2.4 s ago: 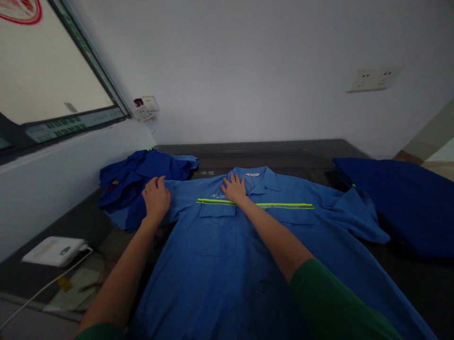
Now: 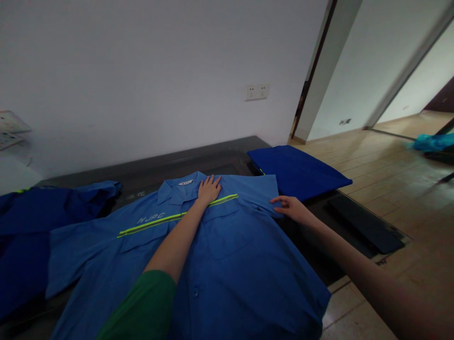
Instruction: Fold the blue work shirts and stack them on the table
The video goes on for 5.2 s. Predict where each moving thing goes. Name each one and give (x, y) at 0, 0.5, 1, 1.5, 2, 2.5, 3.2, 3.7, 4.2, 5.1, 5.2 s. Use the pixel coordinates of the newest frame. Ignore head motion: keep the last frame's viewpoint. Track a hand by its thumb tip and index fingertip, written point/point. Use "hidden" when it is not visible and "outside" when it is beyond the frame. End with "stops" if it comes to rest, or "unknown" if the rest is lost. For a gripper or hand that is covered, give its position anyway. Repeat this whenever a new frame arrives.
light blue work shirt with yellow stripes: (195, 253) (196, 252) (194, 254) (195, 255) (196, 264) (196, 264) (196, 260) (192, 274) (222, 259) (224, 249) (223, 251)
right hand: (274, 210)/(270, 204) (270, 176)/(271, 173) (272, 174)/(270, 170) (244, 212)/(240, 201) (247, 210)/(243, 201) (164, 227)/(159, 227) (45, 288)/(40, 297) (92, 216)/(79, 221) (191, 200)/(181, 201) (206, 194)/(201, 193) (204, 193)/(202, 189)

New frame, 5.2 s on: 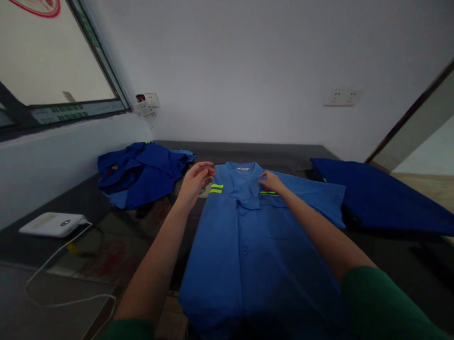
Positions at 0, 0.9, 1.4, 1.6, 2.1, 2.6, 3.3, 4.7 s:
left hand: (206, 174)/(213, 168) (228, 168)/(228, 170) (221, 166)/(222, 164) (222, 171)/(223, 166) (227, 179)/(224, 171) (227, 181)/(227, 175) (218, 166)/(219, 167) (224, 169)/(223, 170)
right hand: (261, 181)/(260, 177) (258, 192)/(254, 187) (263, 193)/(260, 187) (260, 187)/(257, 182) (262, 181)/(265, 179) (267, 180)/(264, 174) (231, 203)/(227, 200) (230, 204)/(227, 201)

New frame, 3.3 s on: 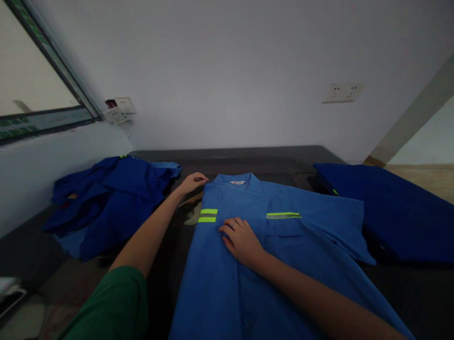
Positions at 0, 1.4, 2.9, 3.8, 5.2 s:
light blue work shirt with yellow stripes: (259, 269) (259, 277) (262, 282) stops
left hand: (207, 182)/(209, 183) (215, 185)/(214, 185) (231, 203)/(231, 192) (224, 213)/(226, 204) (231, 237)/(232, 235)
right hand: (225, 237)/(219, 232) (224, 238)/(219, 233) (263, 218)/(259, 205) (232, 233)/(230, 231) (231, 237)/(234, 236)

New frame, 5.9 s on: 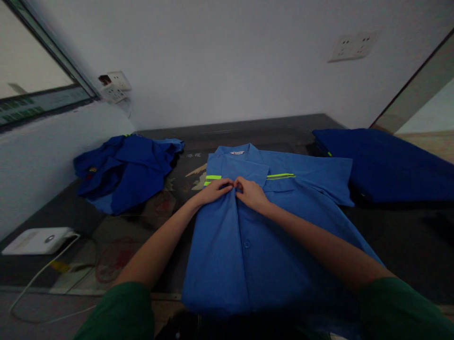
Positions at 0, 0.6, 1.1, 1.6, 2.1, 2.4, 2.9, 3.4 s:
left hand: (232, 187)/(235, 189) (234, 190)/(234, 193) (236, 193)/(235, 193) (237, 203)/(242, 195) (239, 208)/(244, 192) (239, 208)/(243, 193) (238, 198)/(242, 184) (224, 211)/(230, 201)
right hand: (238, 191)/(234, 188) (239, 198)/(240, 195) (246, 203)/(240, 201) (254, 209)/(246, 203) (243, 181)/(239, 173) (234, 174)/(235, 166) (234, 168)/(235, 161) (237, 180)/(236, 169)

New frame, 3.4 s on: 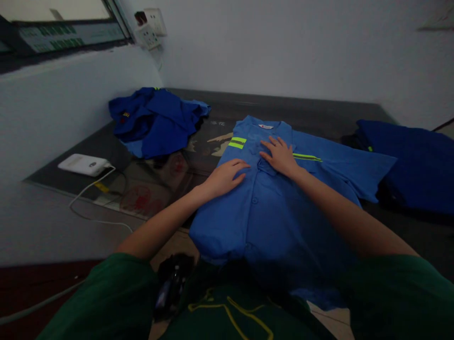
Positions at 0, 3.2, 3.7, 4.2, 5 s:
light blue work shirt with yellow stripes: (273, 196) (276, 203) stops
right hand: (261, 154)/(261, 143) (251, 307)/(242, 280) (233, 293)/(233, 285) (242, 286)/(239, 287) (252, 277)/(243, 258)

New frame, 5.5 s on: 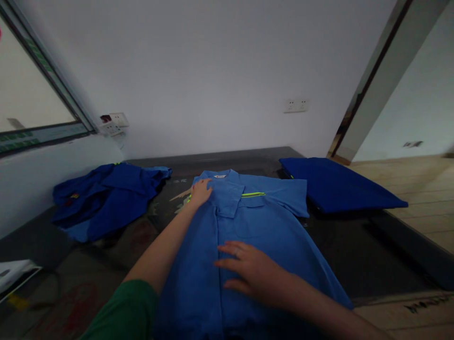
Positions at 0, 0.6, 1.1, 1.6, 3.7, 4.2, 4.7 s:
light blue work shirt with yellow stripes: (238, 241) (234, 239) (227, 228) (226, 225) (224, 238) (233, 242) (216, 247)
left hand: (209, 187)/(210, 180) (196, 180)/(195, 183) (191, 170)/(190, 170) (207, 175)/(206, 169) unknown
right hand: (226, 285)/(213, 263) (248, 175)/(249, 174) (243, 166)/(244, 165) (237, 169)/(238, 165) (312, 325)/(310, 278) (309, 324)/(295, 307) outside

